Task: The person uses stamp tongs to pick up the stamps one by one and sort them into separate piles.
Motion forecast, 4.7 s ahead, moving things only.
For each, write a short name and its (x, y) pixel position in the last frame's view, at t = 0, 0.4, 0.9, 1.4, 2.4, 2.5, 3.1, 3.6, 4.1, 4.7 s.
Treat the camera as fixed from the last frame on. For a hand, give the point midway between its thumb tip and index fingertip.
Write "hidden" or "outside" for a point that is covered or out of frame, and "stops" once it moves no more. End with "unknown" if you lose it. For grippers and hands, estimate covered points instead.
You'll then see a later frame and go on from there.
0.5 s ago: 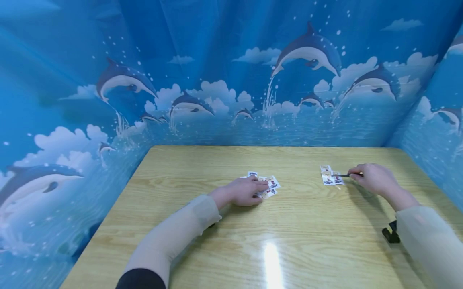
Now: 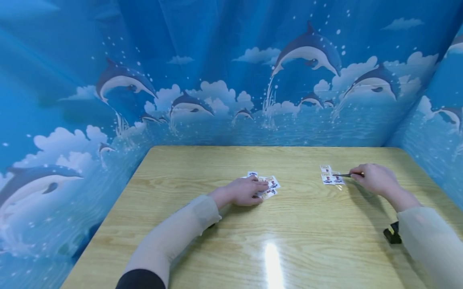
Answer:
metal stamp tongs: (347, 175) (342, 172) (303, 173) (282, 170) (286, 172) (286, 173) (286, 171) (290, 174) (293, 177) (289, 175)
right hand: (351, 175) (344, 172) (306, 172) (284, 168) (286, 171) (287, 171) (287, 169) (291, 171) (294, 175) (290, 175)

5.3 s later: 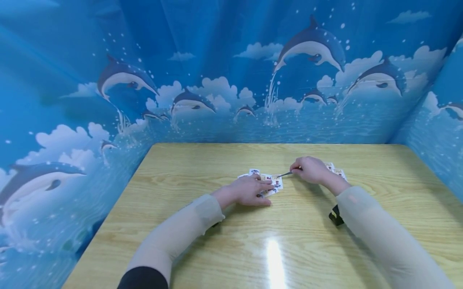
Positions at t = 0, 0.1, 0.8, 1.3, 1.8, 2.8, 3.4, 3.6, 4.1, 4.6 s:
metal stamp tongs: (289, 173) (290, 173) (321, 167) (347, 174) (344, 176) (344, 177) (345, 186) (342, 181) (329, 175) (328, 175)
white illustrated postage stamp: (276, 182) (277, 182) (303, 175) (328, 182) stops
left hand: (274, 194) (273, 194) (265, 189) unknown
right hand: (291, 171) (292, 171) (323, 166) (348, 174) (346, 175) (346, 176) (346, 184) (343, 180) (331, 174) (330, 174)

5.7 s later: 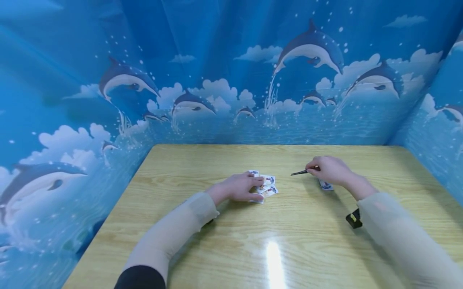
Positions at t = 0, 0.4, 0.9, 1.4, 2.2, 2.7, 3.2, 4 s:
metal stamp tongs: (305, 172) (290, 176) (287, 176) (284, 175) (287, 180) stops
right hand: (306, 171) (292, 175) (286, 175) (285, 175) (289, 179) (285, 176) stops

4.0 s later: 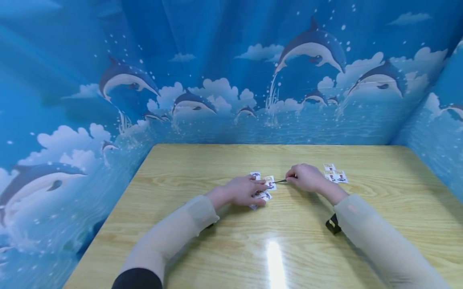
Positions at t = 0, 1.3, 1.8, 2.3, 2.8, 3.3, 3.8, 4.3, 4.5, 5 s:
metal stamp tongs: (286, 181) (295, 175) (321, 178) (353, 181) (356, 183) (357, 182) (359, 181) (321, 185) (305, 187) (287, 185)
white illustrated postage stamp: (269, 183) (281, 177) (304, 179) (334, 184) (338, 186) stops
left hand: (268, 194) (261, 207) (258, 214) stops
right hand: (286, 180) (297, 174) (323, 178) (354, 181) (357, 182) (358, 182) (359, 181) (323, 186) (306, 188) (289, 187)

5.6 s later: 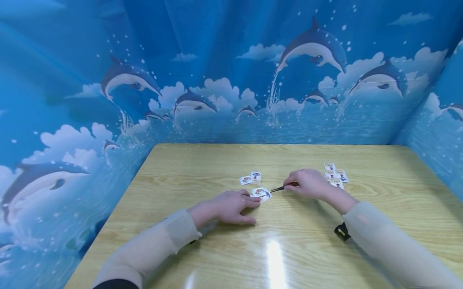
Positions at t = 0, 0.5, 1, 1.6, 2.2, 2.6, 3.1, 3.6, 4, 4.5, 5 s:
metal stamp tongs: (283, 188) (282, 189) (280, 188) (283, 189) (285, 183) (284, 187) (288, 187) (298, 183) (311, 188) (311, 197) (307, 192)
white illustrated postage stamp: (265, 195) (265, 195) (266, 194) (269, 197) (270, 191) (270, 195) (272, 194) (280, 190) (289, 192) (289, 197) (289, 198)
left hand: (260, 213) (259, 214) (260, 214) (261, 212) (259, 213) (260, 212) (259, 213) (259, 213) (262, 211) (281, 216) (282, 218)
right hand: (284, 189) (282, 189) (280, 188) (285, 189) (286, 184) (285, 187) (288, 187) (300, 183) (311, 189) (312, 197) (308, 193)

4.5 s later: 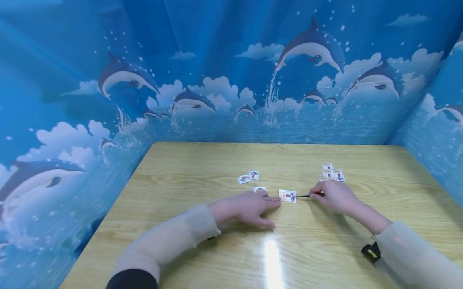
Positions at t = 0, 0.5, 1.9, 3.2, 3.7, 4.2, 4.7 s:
metal stamp tongs: (308, 196) (305, 191) (306, 193) (304, 197) (303, 196) (304, 196) (324, 186)
white illustrated postage stamp: (287, 196) (287, 197) (287, 197) (287, 201) (286, 201) (288, 199) (307, 188)
left hand: (279, 215) (280, 217) (280, 215) (282, 212) (282, 211) (281, 210) (257, 199)
right hand: (310, 196) (306, 192) (307, 193) (304, 198) (302, 198) (305, 196) (325, 186)

